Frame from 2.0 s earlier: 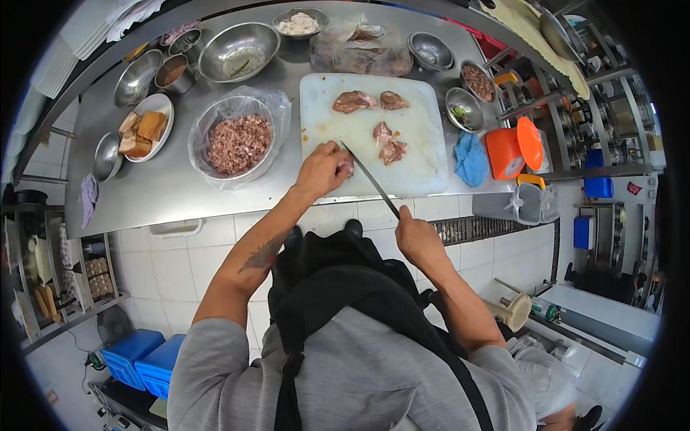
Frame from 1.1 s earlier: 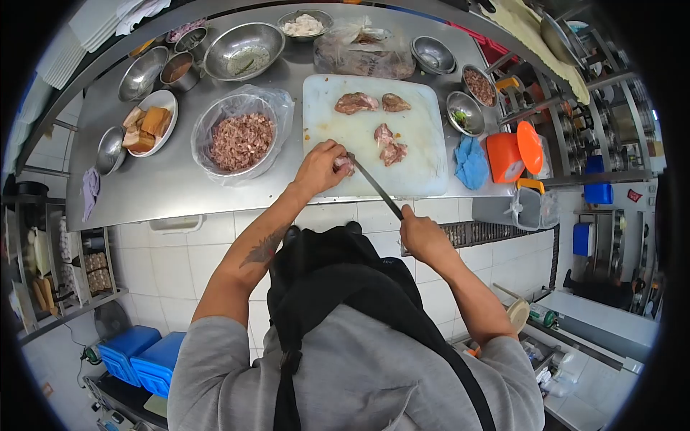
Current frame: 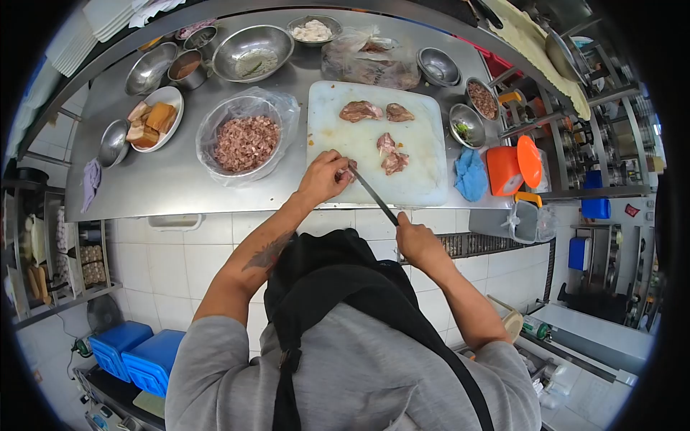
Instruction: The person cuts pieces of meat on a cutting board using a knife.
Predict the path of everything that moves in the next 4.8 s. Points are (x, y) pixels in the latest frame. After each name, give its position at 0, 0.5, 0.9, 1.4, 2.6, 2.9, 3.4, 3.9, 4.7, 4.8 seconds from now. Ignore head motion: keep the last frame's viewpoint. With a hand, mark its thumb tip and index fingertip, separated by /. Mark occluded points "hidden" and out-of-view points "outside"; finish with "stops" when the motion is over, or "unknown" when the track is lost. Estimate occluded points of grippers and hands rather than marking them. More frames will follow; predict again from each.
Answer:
large knife with yellow handle: (386, 210) (387, 212) (368, 195) (370, 202) (387, 207) (370, 204) (373, 206) (377, 211) (396, 198) (391, 198)
left hand: (346, 175)/(348, 167) (345, 175)/(345, 168) (345, 178)/(344, 170) (344, 176)/(345, 168) (342, 177)/(341, 168) (341, 181)/(340, 176) (340, 178)/(341, 173) (338, 178)/(338, 174) (337, 146)/(340, 124) (345, 128)/(356, 129)
right hand: (403, 229)/(403, 224) (401, 231)/(404, 227) (383, 217)/(386, 212) (385, 223)/(386, 219) (403, 227)/(407, 222) (382, 224)/(387, 219) (391, 227)/(393, 223) (391, 230)/(394, 225) (400, 204)/(401, 208) (394, 208)/(392, 212)

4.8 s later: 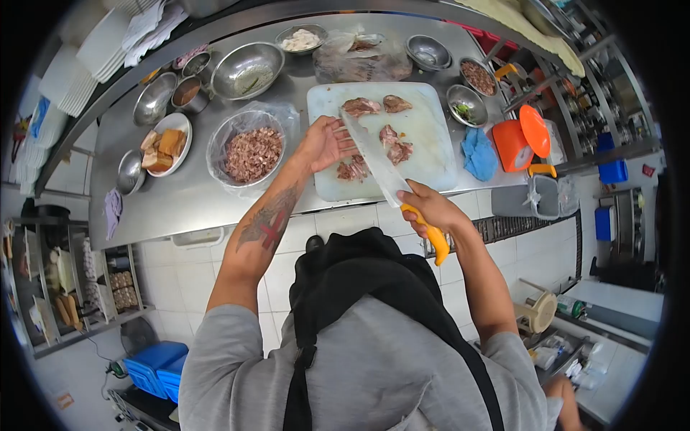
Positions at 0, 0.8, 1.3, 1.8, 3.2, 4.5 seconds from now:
large knife with yellow handle: (394, 185) (436, 189) (423, 188) (409, 194) (393, 196) (377, 187)
left hand: (341, 126)/(353, 126) (371, 153)/(373, 146) (359, 178)/(376, 151) (344, 180)/(351, 156) (356, 170)/(355, 166) (351, 170)/(350, 164)
right hand: (398, 194)/(398, 199) (436, 197)/(438, 202) (423, 198)/(426, 203) (416, 209)/(420, 209) (410, 217)/(414, 211) (395, 208)/(393, 196)

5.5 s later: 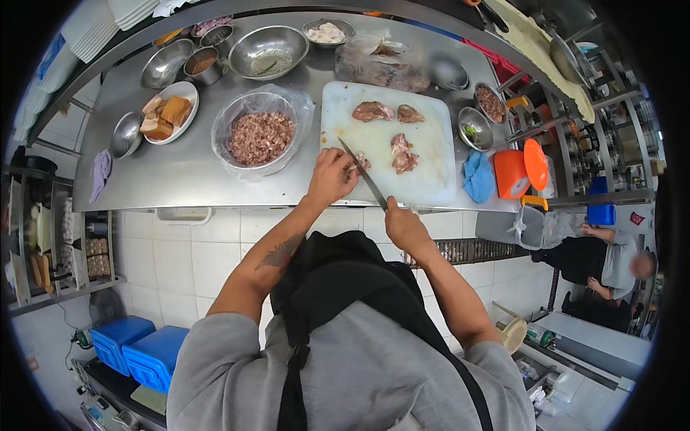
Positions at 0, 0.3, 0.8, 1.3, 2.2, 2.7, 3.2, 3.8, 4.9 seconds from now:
large knife with yellow handle: (376, 193) (378, 199) (378, 199) (382, 200) (385, 203) (382, 206) (364, 198) (397, 205) (448, 191)
left hand: (353, 170)/(353, 165) (353, 172)/(354, 168) (353, 172)/(353, 166) (349, 174)/(349, 168) (351, 181)/(352, 176) (349, 183)/(351, 177) (345, 185)/(347, 180) (371, 163)/(348, 138) (398, 143)/(386, 131)
right hand: (392, 212)/(393, 203) (393, 221)/(393, 213) (396, 222)/(394, 212) (400, 224)/(396, 212) (405, 227)/(402, 214) (401, 230)/(397, 217) (384, 229)/(380, 217) (399, 218)/(398, 212) (442, 212)/(441, 216)

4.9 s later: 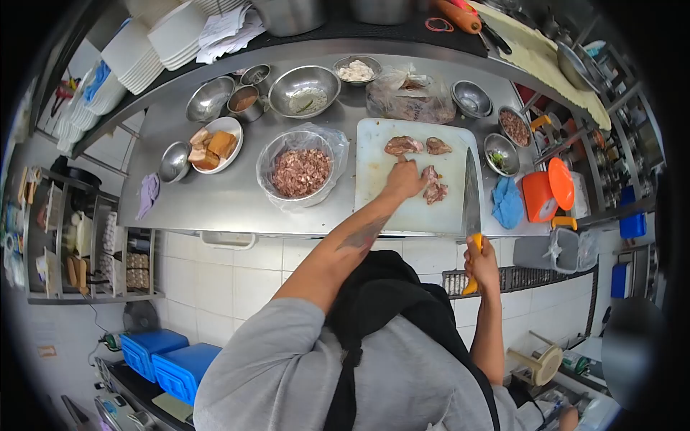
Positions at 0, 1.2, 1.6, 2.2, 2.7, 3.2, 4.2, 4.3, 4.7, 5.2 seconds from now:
large knife with yellow handle: (473, 218) (417, 218) (419, 220) (434, 234) (425, 228) (420, 236) (418, 228) (422, 234) (417, 229) (415, 233)
pink fatty piece of raw meat: (428, 176) (388, 197) (393, 199) (399, 204) (394, 209) (393, 207) stops
left hand: (426, 175)/(416, 163) (386, 195)/(388, 190) (387, 195)/(390, 193) (395, 205)/(397, 200) (385, 207)/(395, 203) (388, 207)/(392, 200) (389, 206)/(390, 200) stops
right hand: (468, 238)/(468, 242) (425, 240)/(430, 233) (428, 243)/(432, 235) (448, 256)/(449, 251) (437, 252)/(440, 247) (432, 258)/(433, 252) (431, 245)/(433, 238) (435, 253)/(437, 247) (430, 249)/(430, 240) (431, 253)/(431, 244)

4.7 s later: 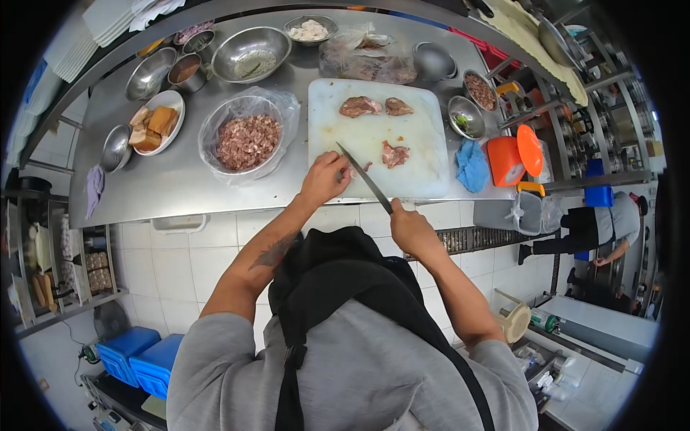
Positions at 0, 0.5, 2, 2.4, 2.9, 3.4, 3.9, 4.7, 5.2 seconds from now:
large knife with yellow handle: (379, 196) (378, 201) (422, 193) (411, 202) (409, 195) (398, 195) (384, 191) (373, 193) (368, 188)
left hand: (345, 173)/(344, 168) (344, 174)/(344, 170) (361, 164)/(366, 158) (351, 178)/(351, 163) (354, 139)/(355, 137) (352, 176)/(351, 156) (352, 175)/(349, 164) stops
right hand: (395, 218)/(394, 207) (397, 221)/(396, 212) (422, 204)/(424, 207) (413, 213)/(416, 214) (412, 207)/(417, 210) (403, 208)/(408, 207) (403, 216)/(402, 201) (390, 212)/(388, 203) (384, 209)/(383, 200)

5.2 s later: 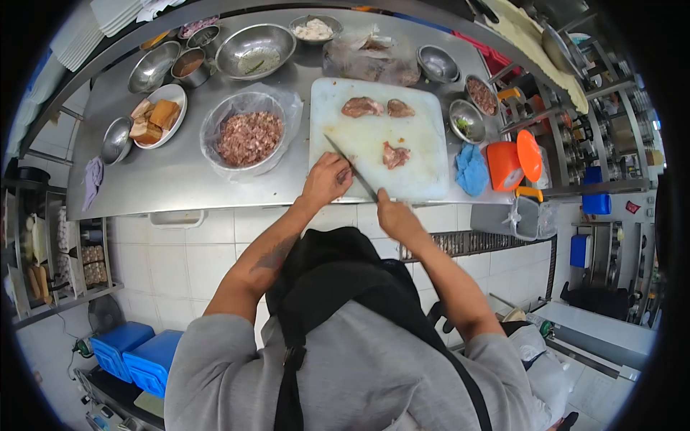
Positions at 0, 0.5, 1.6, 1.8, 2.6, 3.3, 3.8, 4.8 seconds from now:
large knife with yellow handle: (368, 187) (364, 190) (367, 194) (369, 203) (365, 204) (353, 208) (403, 193) (451, 220)
left hand: (349, 174)/(347, 168) (342, 175)/(341, 169) (341, 177)/(341, 172) (340, 178)/(340, 174) (335, 179)/(335, 175) (347, 145)/(338, 125) (230, 111)/(239, 105) (240, 129)/(238, 125)
right hand: (384, 209)/(382, 201) (381, 210)/(380, 202) (386, 216)/(384, 204) (384, 225)/(383, 212) (381, 226)/(381, 216) (351, 207)/(355, 200) (408, 209)/(412, 204) (452, 236)/(456, 234)

